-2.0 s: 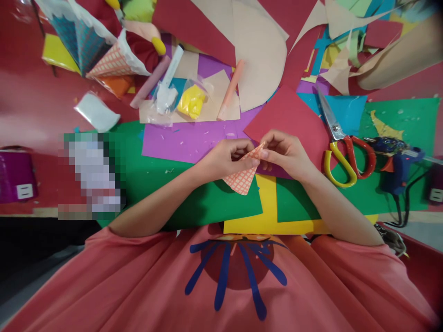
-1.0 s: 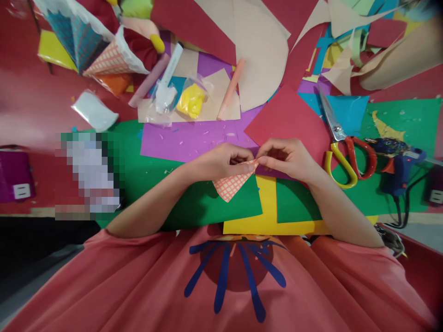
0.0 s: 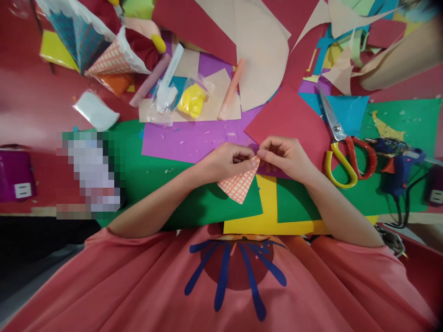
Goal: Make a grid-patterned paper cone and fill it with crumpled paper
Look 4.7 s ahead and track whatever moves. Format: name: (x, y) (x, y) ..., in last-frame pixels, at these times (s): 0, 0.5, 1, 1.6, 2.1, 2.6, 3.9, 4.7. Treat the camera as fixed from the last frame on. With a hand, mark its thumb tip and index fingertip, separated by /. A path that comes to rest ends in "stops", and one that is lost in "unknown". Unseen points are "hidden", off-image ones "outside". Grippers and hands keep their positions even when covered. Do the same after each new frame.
orange grid-patterned paper cone: (241, 183) (242, 183) (240, 183) (239, 180) (242, 170) (266, 168) (266, 159) (256, 168)
left hand: (259, 161)/(243, 169) (258, 164)/(243, 171) (262, 162)/(247, 169) (258, 159)/(252, 168) (255, 146)/(256, 156) (250, 139)/(253, 138) (258, 147)/(251, 144) (259, 145)/(253, 143)
right hand: (254, 154)/(261, 158) (252, 162)/(265, 163) (255, 153)/(263, 160) (258, 146)/(263, 156) (270, 132)/(269, 149) (262, 148)/(257, 145) (253, 157)/(257, 146) (257, 151)/(254, 142)

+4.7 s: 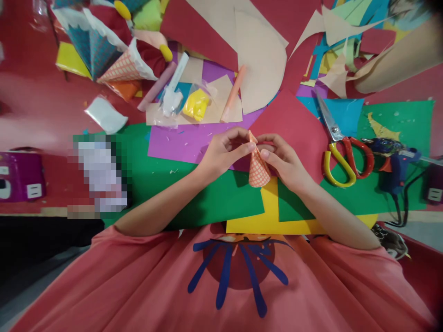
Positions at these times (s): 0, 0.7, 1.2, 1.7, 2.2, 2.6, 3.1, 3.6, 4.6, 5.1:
orange grid-patterned paper cone: (258, 167) (251, 169) (246, 166) (243, 162) (243, 162) (244, 163) (244, 166) (244, 164) (249, 169) (258, 166)
blue hot glue gun: (395, 160) (396, 159) (366, 151) (309, 135) (308, 140) (309, 141) (316, 138) (311, 142) (343, 118) (363, 136)
left hand: (261, 145)/(254, 144) (259, 146)/(257, 143) (257, 143)/(258, 136) (253, 138)/(254, 131) (254, 140)/(252, 132) (255, 142)/(253, 135) (256, 144)/(256, 139) (255, 142)/(254, 136) (256, 142)/(258, 136) (256, 142)/(255, 140)
right hand: (259, 151)/(255, 143) (369, 167)/(389, 174) unknown

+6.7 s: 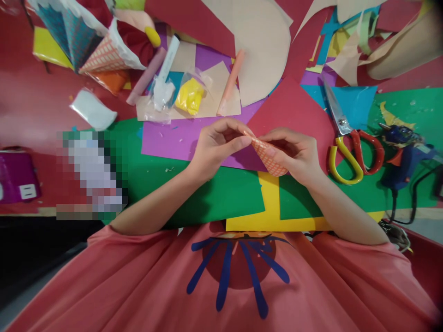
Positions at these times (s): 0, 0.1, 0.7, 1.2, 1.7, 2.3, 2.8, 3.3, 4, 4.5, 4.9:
orange grid-patterned paper cone: (269, 157) (269, 157) (273, 147) (255, 163) (245, 167) (242, 170) (241, 171) (241, 173) (242, 169) (257, 166) (262, 168)
left hand: (253, 139)/(247, 136) (251, 138)/(246, 135) (261, 146)/(253, 139) (259, 142)/(256, 142) (260, 143)/(258, 144) (266, 156)/(260, 149) (268, 158)/(258, 153) (267, 158)/(257, 153) (262, 149)/(256, 154) (258, 140)/(245, 155) (249, 130)/(227, 132)
right hand: (265, 151)/(257, 142) (264, 152)/(256, 141) (258, 155)/(259, 141) (255, 151)/(265, 148) (259, 149)/(262, 149) (256, 150)/(264, 156) (258, 149)/(265, 156) (257, 149)/(266, 154) (272, 129)/(278, 156) (254, 151)/(263, 163) (260, 148)/(267, 163)

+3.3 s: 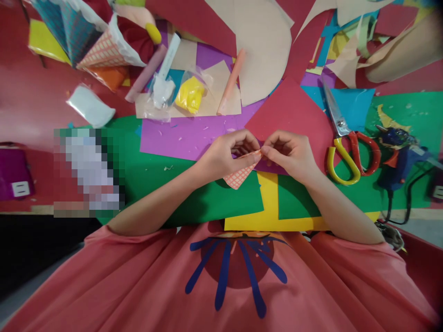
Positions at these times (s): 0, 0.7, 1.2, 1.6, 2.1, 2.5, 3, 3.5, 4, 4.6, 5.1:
orange grid-patterned paper cone: (240, 172) (242, 169) (257, 166) (262, 168) (266, 166) (264, 159) (265, 163) (264, 165) (262, 159) (263, 163) (265, 158)
left hand: (267, 158)/(257, 153) (262, 149)/(256, 154) (258, 140)/(245, 155) (250, 129)/(227, 131) (264, 146)/(257, 144) (260, 139)/(247, 142) (261, 136)/(249, 143) (264, 146)/(252, 148) (254, 129)/(249, 134) (257, 136)/(246, 139) (261, 146)/(251, 142)
right hand: (257, 149)/(266, 154) (272, 129)/(277, 156) (254, 150)/(262, 163) (260, 148)/(266, 163) (262, 146)/(265, 160) (252, 160)/(253, 148) (251, 161)/(251, 153) (250, 163)/(255, 155) (256, 151)/(251, 149) (254, 162)/(248, 143) (257, 156)/(254, 146)

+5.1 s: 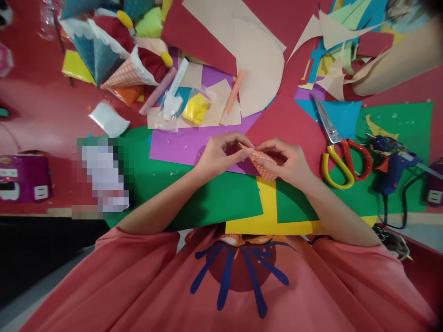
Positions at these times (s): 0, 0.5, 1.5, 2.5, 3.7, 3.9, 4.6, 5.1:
orange grid-patterned paper cone: (263, 163) (268, 132) (280, 140) (276, 139) (277, 143) stops
left hand: (259, 152)/(250, 149) (247, 141)/(245, 135) (249, 148)/(254, 146) (248, 150)/(259, 143) (248, 145)/(249, 146) (245, 143)/(244, 143) (251, 153)/(259, 146) (251, 155)/(259, 152)
right hand: (256, 162)/(253, 153) (283, 133)/(273, 133) (276, 137)/(273, 148) (278, 137)/(277, 148) (279, 133)/(280, 146) (285, 132)/(269, 126) (273, 142)/(269, 145) unknown

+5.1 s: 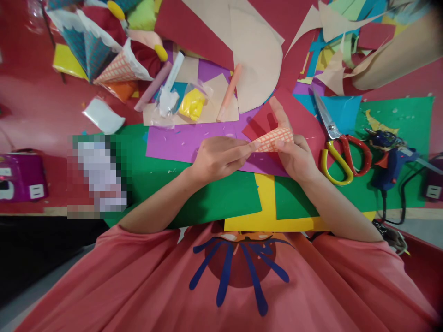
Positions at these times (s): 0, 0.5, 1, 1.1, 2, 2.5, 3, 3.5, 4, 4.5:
orange grid-patterned paper cone: (273, 141) (275, 138) (272, 140) (269, 136) (269, 143) (268, 141) (267, 140) (252, 149) (239, 139) (239, 152)
left hand: (248, 152)/(256, 148) (249, 156)/(260, 150) (252, 152)/(253, 142) (250, 148)/(250, 138) (246, 141)/(245, 142) (243, 135)/(239, 142) (251, 155)/(255, 136) (239, 153)/(248, 137) (239, 147)/(234, 138) (249, 162)/(241, 144)

